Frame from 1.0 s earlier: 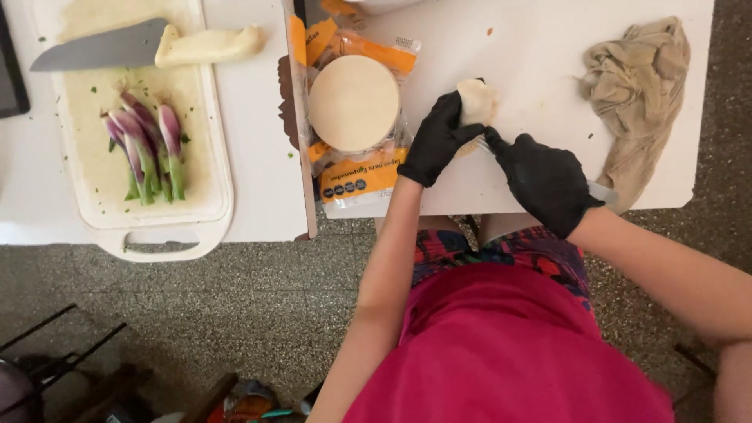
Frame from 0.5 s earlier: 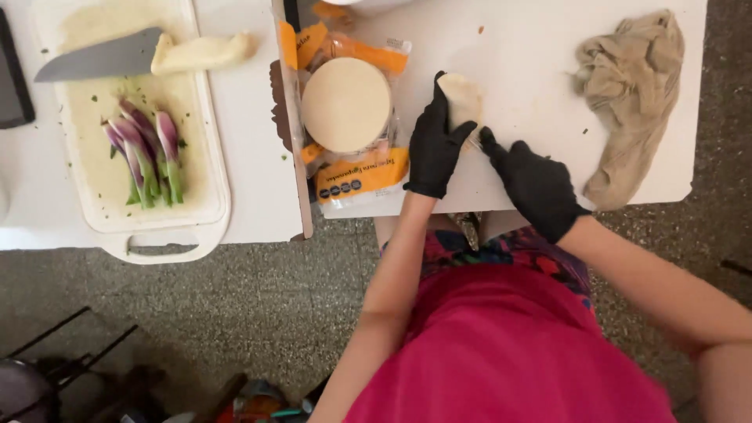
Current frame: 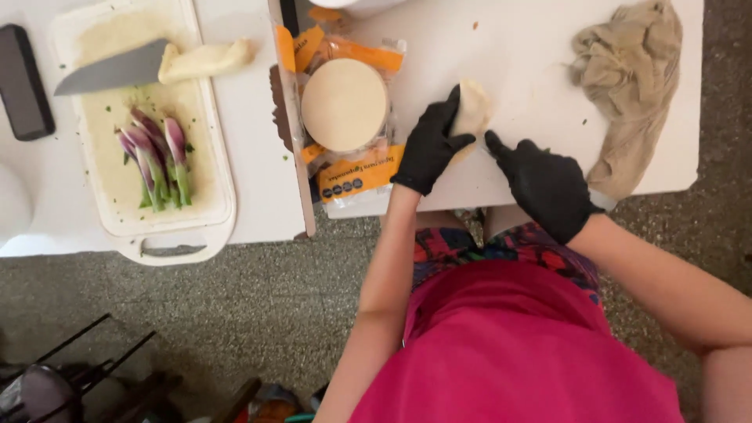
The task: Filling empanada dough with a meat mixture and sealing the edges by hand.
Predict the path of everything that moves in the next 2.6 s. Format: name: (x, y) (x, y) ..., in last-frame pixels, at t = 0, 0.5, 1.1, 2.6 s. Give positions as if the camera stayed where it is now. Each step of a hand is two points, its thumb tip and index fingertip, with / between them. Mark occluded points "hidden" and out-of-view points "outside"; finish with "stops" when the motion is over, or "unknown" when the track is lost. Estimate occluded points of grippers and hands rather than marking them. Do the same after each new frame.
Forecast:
folded empanada: (472, 112) (471, 110) (478, 129) (475, 136)
metal fork with gray handle: (546, 175) (532, 165) (561, 191) (552, 185)
left hand: (478, 138)/(457, 96) (477, 132)/(458, 97) (478, 144)/(466, 110) (473, 154)/(467, 119)
right hand: (508, 172)/(494, 145) (490, 151)/(501, 148) (520, 176)/(508, 150) (525, 174)/(493, 145)

